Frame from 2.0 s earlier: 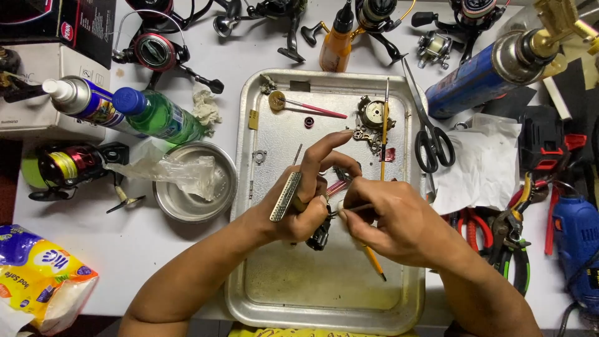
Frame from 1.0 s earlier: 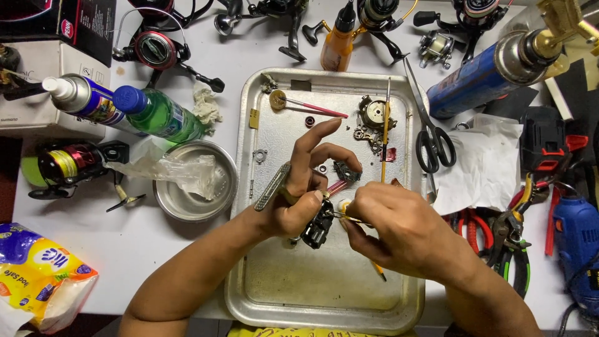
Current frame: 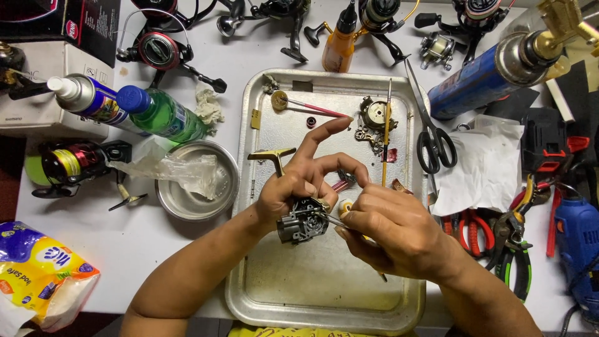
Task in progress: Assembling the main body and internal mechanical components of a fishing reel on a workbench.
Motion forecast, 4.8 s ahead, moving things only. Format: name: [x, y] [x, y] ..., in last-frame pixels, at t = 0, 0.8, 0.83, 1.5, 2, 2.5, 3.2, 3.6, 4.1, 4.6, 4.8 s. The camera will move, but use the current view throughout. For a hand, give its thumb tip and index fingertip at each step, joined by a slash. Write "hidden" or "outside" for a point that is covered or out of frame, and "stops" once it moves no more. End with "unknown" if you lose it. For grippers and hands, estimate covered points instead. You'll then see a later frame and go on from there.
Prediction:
black fishing reel body with gold foot: [303, 221] [304, 231] [304, 232] [304, 234] [305, 224] [296, 226] [309, 229] [305, 206] [296, 229] [293, 216] [299, 219]
metal tweezers: [343, 226] [336, 234] [336, 234] [325, 236] [338, 227] [314, 228] [324, 224] [327, 203] [326, 218] [336, 219] [336, 218]
left hand: [316, 191]/[346, 118] [320, 201]/[348, 124] [320, 202]/[347, 125] [321, 205]/[348, 128] [303, 196]/[322, 152] [317, 207]/[375, 154] [295, 213]/[340, 164] [338, 234]/[347, 259] [299, 221]/[333, 176] [292, 182]/[308, 138] [301, 181]/[317, 133]
right hand: [341, 228]/[348, 222] [342, 242]/[348, 239] [340, 241]/[346, 238] [326, 244]/[331, 237] [329, 232]/[336, 230] [326, 229]/[328, 237] [328, 232]/[336, 231] [351, 201]/[346, 207] [326, 223]/[327, 220] [343, 228]/[344, 216] [346, 229]/[347, 215]

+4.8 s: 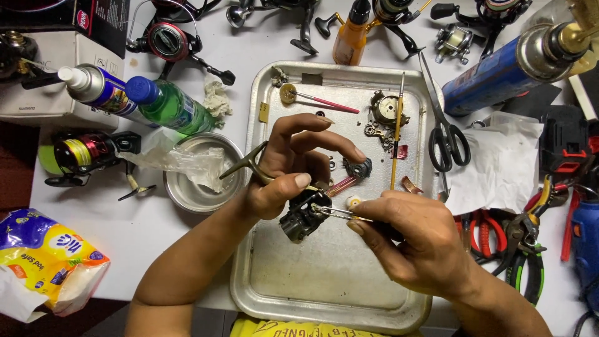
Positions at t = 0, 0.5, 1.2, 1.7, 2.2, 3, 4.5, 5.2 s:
black fishing reel body with gold foot: [305, 214] [306, 223] [309, 206] [317, 201] [312, 198] [309, 224] [307, 226] [292, 208]
metal tweezers: [343, 214] [345, 224] [338, 225] [333, 211] [335, 213] [323, 224] [321, 221] [339, 226]
left hand: [309, 176]/[326, 127] [314, 191]/[339, 135] [290, 186]/[288, 171] [306, 198]/[319, 171] [300, 170]/[317, 143] [308, 197]/[361, 151] [318, 192]/[371, 142] [307, 178]/[333, 115]
right hand: [353, 226]/[354, 211] [354, 232]/[354, 220] [333, 231]/[336, 223] [344, 220]/[343, 210] [349, 222]/[346, 205] [343, 230]/[331, 218] [340, 224]/[331, 223] [356, 230]/[347, 218]

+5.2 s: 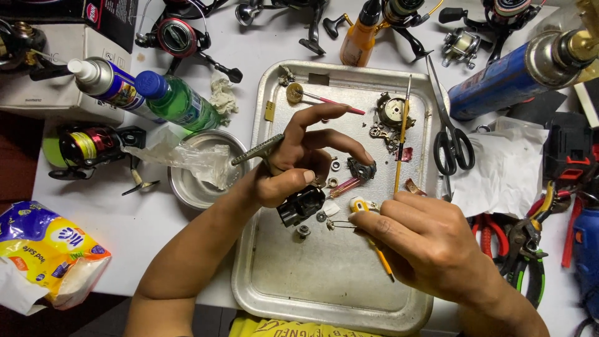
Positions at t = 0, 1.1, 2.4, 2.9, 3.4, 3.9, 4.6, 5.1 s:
black fishing reel body with gold foot: [300, 205] [318, 209] [310, 211] [318, 214] [323, 208] [320, 210] [318, 208] [307, 204]
metal tweezers: [346, 225] hidden [338, 217] [342, 208] [351, 201] [340, 199] [335, 196] [358, 202]
left hand: [316, 176]/[344, 113] [321, 182]/[359, 121] [328, 181]/[353, 119] [330, 187]/[359, 128] [325, 182]/[353, 128] [319, 184]/[358, 119] [319, 180]/[356, 118] [323, 170]/[344, 109]
right hand: [364, 229]/[355, 217] [344, 218]/[333, 210] [347, 220]/[346, 214] [354, 210]/[352, 205] [352, 207]/[348, 193] [349, 203]/[342, 190] [350, 203]/[342, 196] [367, 207]/[363, 197]

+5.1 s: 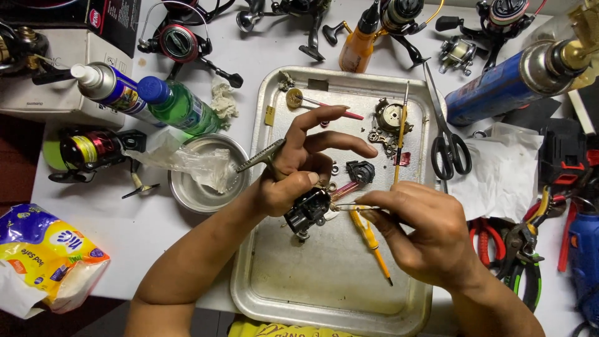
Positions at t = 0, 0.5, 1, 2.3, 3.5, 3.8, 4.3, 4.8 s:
metal tweezers: [357, 207] [343, 216] [351, 203] [356, 213] [344, 216] [340, 213] [351, 202] [340, 197]
left hand: [323, 175]/[343, 116] [322, 187]/[349, 134] [326, 177]/[349, 115] [322, 188]/[362, 124] [328, 189]/[368, 127] [334, 183]/[361, 125] [325, 173]/[339, 115] [327, 173]/[340, 114]
right hand: [366, 213]/[361, 202] [344, 222]/[342, 212] [360, 209]/[358, 196] [365, 219]/[362, 210] [360, 223]/[350, 209] [357, 217]/[347, 208] [354, 210]/[352, 195] [358, 209]/[348, 197]

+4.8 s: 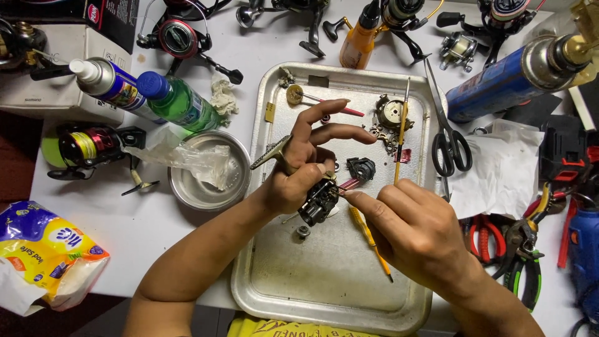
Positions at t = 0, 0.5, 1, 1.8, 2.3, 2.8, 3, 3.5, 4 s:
left hand: [329, 168]/[343, 109] [321, 160]/[340, 100] [330, 168]/[347, 109] [332, 175]/[363, 119] [330, 174]/[363, 120] [324, 178]/[368, 125] [326, 179]/[366, 124] [324, 177]/[349, 127] [320, 171]/[329, 135]
right hand: [360, 204]/[350, 193] [364, 214]/[349, 202] [366, 216]/[352, 204] [368, 207]/[350, 197] [367, 209]/[346, 199] [366, 212]/[353, 197] [361, 207]/[352, 194] [354, 209]/[346, 197] [349, 212]/[341, 201]

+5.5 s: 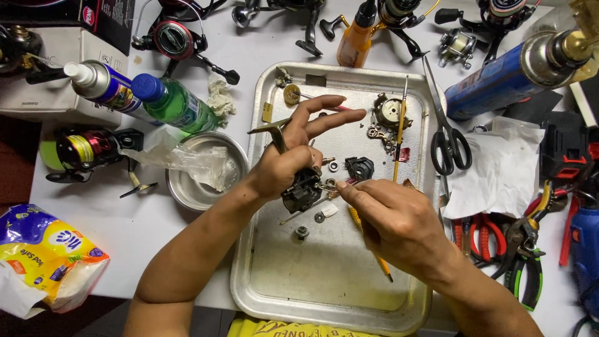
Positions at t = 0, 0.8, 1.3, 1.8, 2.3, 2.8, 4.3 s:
black fishing reel body with gold foot: [301, 191] [310, 195] [315, 207] [323, 213] [330, 205] [336, 200] [333, 213]
metal tweezers: [330, 187] [351, 201] [336, 212] [341, 212] [353, 206] [345, 201] [368, 197]
left hand: [319, 162]/[341, 109] [309, 156]/[324, 114] [315, 172]/[328, 127] [324, 190]/[330, 132] [322, 187]/[342, 139] [326, 190]/[341, 131] [325, 189]/[331, 103]
right hand: [354, 199]/[340, 182] [360, 209]/[352, 198] [355, 219]/[346, 208] [361, 223]/[355, 214] [368, 216]/[365, 205] [359, 215]/[355, 201] [386, 206]/[381, 198]

